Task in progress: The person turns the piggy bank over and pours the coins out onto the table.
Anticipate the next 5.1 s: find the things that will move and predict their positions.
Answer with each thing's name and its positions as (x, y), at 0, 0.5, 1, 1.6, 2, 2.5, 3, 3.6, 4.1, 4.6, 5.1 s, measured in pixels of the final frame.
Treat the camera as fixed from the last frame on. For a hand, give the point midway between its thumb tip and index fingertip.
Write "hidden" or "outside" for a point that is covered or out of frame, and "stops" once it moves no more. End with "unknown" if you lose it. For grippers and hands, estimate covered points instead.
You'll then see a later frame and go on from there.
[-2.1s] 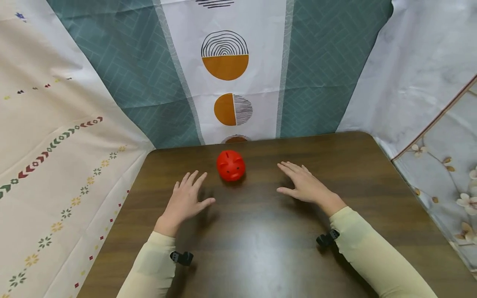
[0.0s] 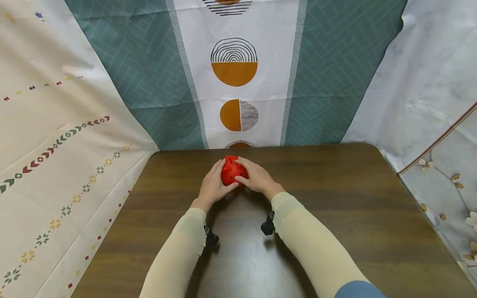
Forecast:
red piggy bank: (234, 171) (238, 174) (247, 182) (254, 188) (261, 190) stops
left hand: (229, 172) (233, 176) (242, 182) (249, 189) (256, 191) (259, 194) (258, 194) (259, 192) (258, 189) (256, 187) (255, 185)
right hand: (232, 170) (237, 175) (246, 181) (254, 188) (260, 191) (265, 191) (265, 194) (270, 187) (269, 189) stops

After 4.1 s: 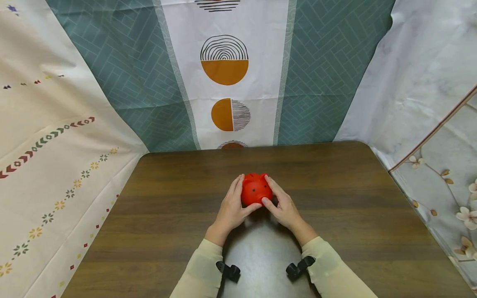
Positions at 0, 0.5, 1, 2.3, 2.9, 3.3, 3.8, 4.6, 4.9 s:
round black plug: hidden hidden hidden hidden (259, 204) (261, 201) (264, 199) (260, 195) (259, 193)

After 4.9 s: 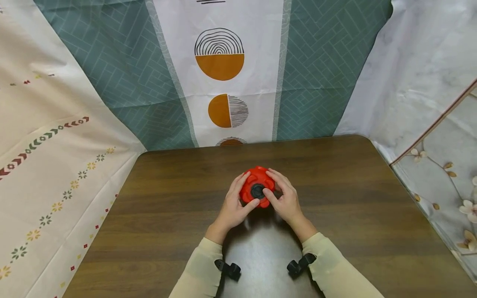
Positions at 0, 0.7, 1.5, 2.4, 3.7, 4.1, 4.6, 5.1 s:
right hand: (263, 183) (258, 188) (255, 193) (256, 195) (255, 194) (256, 195) stops

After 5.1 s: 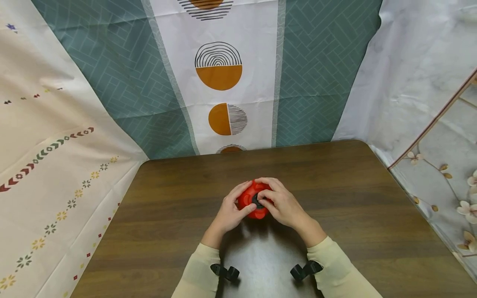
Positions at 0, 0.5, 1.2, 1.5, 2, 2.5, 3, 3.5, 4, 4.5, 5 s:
round black plug: (258, 201) (258, 201) (259, 204) (259, 205) (259, 202) (257, 199) (257, 199) (257, 197) (262, 192) (268, 191) (281, 216)
left hand: (252, 194) (251, 194) (251, 195) (252, 197) (250, 194) (248, 192) (248, 192) (247, 191) (246, 190) stops
right hand: (257, 203) (257, 204) (256, 205) (256, 206) (256, 204) (253, 201) (254, 200) (254, 200) (260, 191) (266, 192) (278, 196)

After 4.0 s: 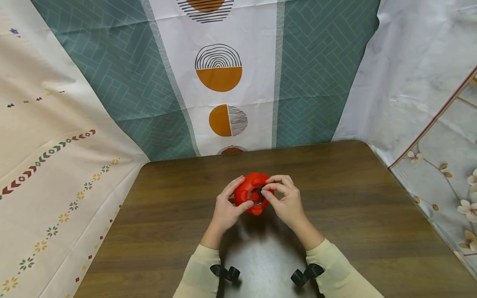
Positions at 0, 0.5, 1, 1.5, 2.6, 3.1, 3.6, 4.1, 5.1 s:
round black plug: (262, 192) (269, 191) (282, 216) (294, 239) (318, 204) (322, 192) stops
right hand: (260, 191) (267, 193) (279, 197) (290, 228) (314, 204) (318, 191) (318, 185) (278, 184) (266, 188)

